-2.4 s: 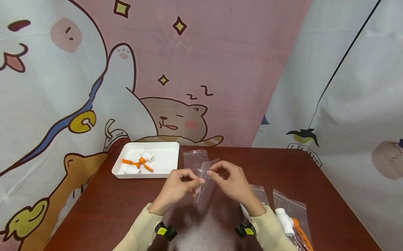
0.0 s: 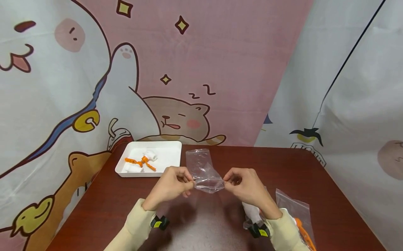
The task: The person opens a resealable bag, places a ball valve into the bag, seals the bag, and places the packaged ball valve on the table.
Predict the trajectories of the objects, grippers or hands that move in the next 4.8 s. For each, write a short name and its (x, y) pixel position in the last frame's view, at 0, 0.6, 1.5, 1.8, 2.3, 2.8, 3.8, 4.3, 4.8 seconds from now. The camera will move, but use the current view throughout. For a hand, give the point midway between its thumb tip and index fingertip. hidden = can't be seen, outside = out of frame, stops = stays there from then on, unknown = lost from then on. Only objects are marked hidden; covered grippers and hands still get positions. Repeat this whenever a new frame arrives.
clear resealable bag: (208, 183) (212, 184) (211, 191) (213, 187) (220, 182) stops
left hand: (198, 185) (205, 186) (204, 183) (199, 175) (179, 158) (164, 147) (157, 160) (158, 159) (159, 157)
right hand: (230, 183) (226, 178) (223, 177) (224, 172) (230, 168) (233, 166) (232, 168) stops

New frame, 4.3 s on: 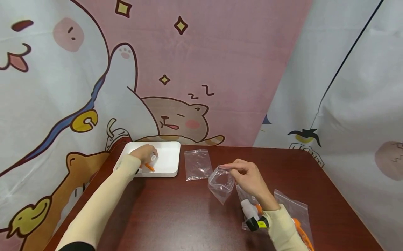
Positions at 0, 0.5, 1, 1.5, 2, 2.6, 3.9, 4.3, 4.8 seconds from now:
clear resealable bag: (221, 184) (221, 184) (220, 185) (221, 185) (220, 185) (219, 185) (216, 186) (215, 187) (213, 191)
white ball valve with orange handle: (151, 160) (152, 159) (152, 157) (156, 155) (162, 152) (168, 150) (196, 163) (204, 168) (213, 172)
left hand: (156, 159) (157, 157) (158, 155) (163, 152) (168, 148) (173, 146) (202, 157) (212, 163) (218, 167)
right hand: (231, 170) (231, 170) (230, 170) (231, 169) (230, 169) (229, 169) (226, 170) (224, 171) (223, 173)

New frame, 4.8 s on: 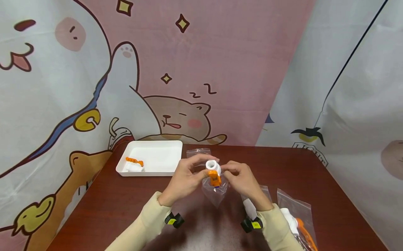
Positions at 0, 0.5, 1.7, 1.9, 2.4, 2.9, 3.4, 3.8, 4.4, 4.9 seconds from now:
clear resealable bag: (215, 190) (215, 190) (217, 185) (217, 185) (220, 184) (217, 186) (214, 186) (211, 181) (212, 185) (215, 184)
white ball valve with orange handle: (214, 173) (214, 174) (217, 184) (217, 183) (214, 177) (216, 190) (211, 189) (209, 185) (213, 191) (216, 189)
left hand: (220, 166) (221, 169) (225, 178) (224, 176) (221, 173) (220, 172) (218, 169) (214, 164) (204, 165) (207, 167)
right hand: (225, 172) (223, 173) (222, 172) (222, 171) (221, 170) (221, 169) (221, 171) (222, 183) (230, 183) (232, 178)

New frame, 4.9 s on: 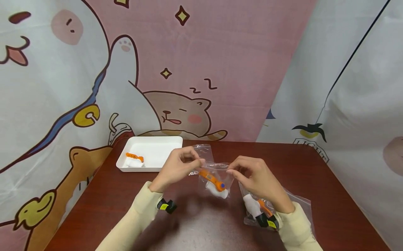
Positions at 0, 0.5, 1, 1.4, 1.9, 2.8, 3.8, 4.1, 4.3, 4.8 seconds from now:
left hand: (207, 164) (208, 167) (208, 164) (208, 163) (210, 162) (222, 167) (222, 169) (220, 168) stops
right hand: (232, 175) (233, 170) (235, 167) (237, 167) (239, 166) (222, 169) (223, 171) stops

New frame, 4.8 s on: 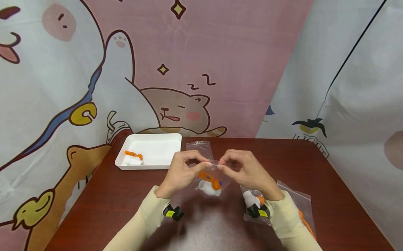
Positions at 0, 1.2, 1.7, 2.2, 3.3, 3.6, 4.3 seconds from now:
left hand: (215, 165) (209, 162) (207, 162) (207, 162) (216, 165) (217, 165) (211, 162)
right hand: (224, 169) (231, 169) (233, 168) (236, 170) (218, 168) (219, 167) (229, 168)

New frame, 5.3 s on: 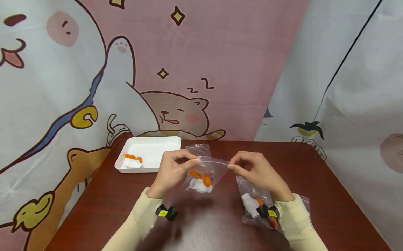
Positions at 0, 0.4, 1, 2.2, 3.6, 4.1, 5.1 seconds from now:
clear resealable bag: (205, 175) (207, 173) (210, 174) (222, 187) (224, 198) stops
white ball valve with orange handle: (201, 183) (204, 181) (211, 185) (224, 197) (226, 203) stops
left hand: (205, 162) (209, 160) (204, 154) (172, 169) stops
right hand: (234, 169) (224, 165) (220, 163) (228, 176) (232, 170) (211, 158) (200, 166)

